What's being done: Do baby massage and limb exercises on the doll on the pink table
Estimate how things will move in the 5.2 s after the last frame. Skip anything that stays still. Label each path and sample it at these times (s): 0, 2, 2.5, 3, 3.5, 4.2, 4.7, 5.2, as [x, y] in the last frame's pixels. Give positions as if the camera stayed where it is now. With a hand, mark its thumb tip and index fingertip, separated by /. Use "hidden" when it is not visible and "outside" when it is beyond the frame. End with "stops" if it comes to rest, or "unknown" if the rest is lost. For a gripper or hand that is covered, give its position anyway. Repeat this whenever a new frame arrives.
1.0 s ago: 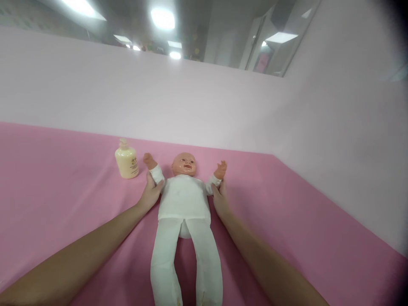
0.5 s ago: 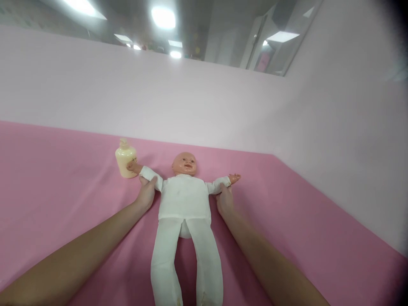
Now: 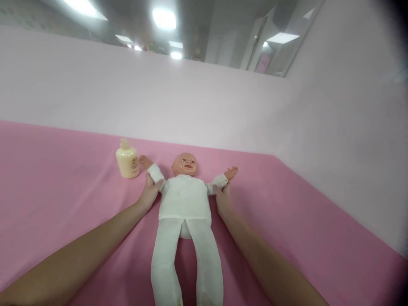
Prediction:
left hand: [163, 179]/[157, 172] [160, 176]/[150, 162] [164, 187]/[177, 175] [166, 182]/[164, 165] [163, 179]/[154, 164] [163, 189]/[176, 177] [164, 186]/[169, 172] [156, 176]/[150, 171]

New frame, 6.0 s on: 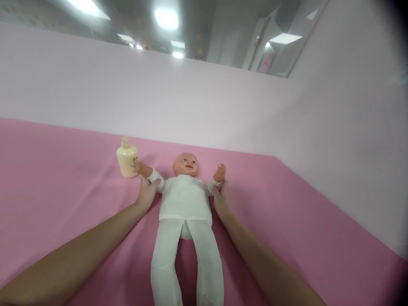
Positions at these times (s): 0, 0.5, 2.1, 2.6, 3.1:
left hand: [159, 178]/[151, 168] [149, 172]/[143, 167] [146, 173]/[141, 169] [147, 172]/[140, 169] unknown
right hand: [214, 184]/[219, 174] [219, 183]/[231, 174] [222, 184]/[237, 178] unknown

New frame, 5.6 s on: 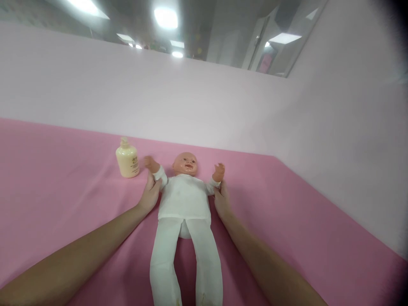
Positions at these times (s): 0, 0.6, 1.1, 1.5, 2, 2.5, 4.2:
left hand: [164, 179]/[163, 167] [166, 186]/[175, 173] [160, 175]/[148, 165] [154, 176]/[142, 167] [154, 178]/[143, 169] [161, 177]/[160, 168] [162, 177]/[163, 168]
right hand: [213, 187]/[212, 179] [208, 192]/[204, 179] [218, 182]/[227, 177] [220, 183]/[230, 179] [219, 185]/[227, 176] [215, 184]/[220, 173] [213, 187]/[213, 177]

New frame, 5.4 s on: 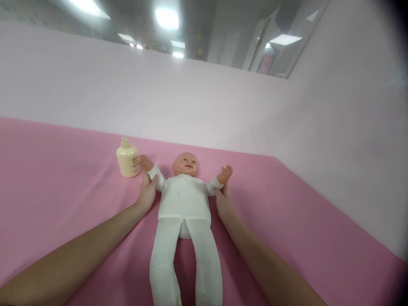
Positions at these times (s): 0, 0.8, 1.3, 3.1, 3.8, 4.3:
left hand: [158, 175]/[155, 167] [162, 178]/[162, 171] [164, 179]/[167, 172] [166, 188]/[168, 181] [166, 180]/[165, 173] [164, 180]/[165, 176]
right hand: [214, 187]/[217, 174] [210, 184]/[211, 180] [207, 187]/[206, 181] unknown

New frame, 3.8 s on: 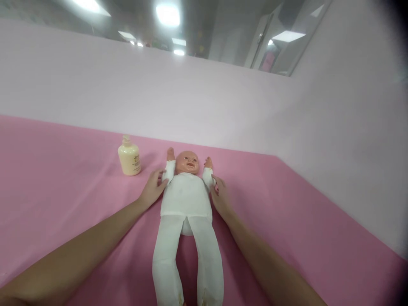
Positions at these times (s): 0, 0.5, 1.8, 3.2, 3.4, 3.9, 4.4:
left hand: [168, 179]/[166, 171] [166, 178]/[167, 174] [164, 184]/[167, 176] [163, 177]/[163, 184] [165, 177]/[168, 179] [165, 184]/[168, 180] [169, 182]/[171, 172]

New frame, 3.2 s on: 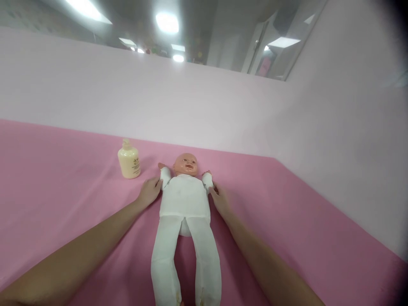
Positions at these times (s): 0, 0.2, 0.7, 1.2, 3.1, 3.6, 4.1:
left hand: [162, 179]/[163, 186] [164, 180]/[167, 181] [164, 186]/[168, 182] [168, 184]/[170, 175] [165, 187]/[165, 182] [165, 181]/[163, 176] [163, 181]/[165, 173]

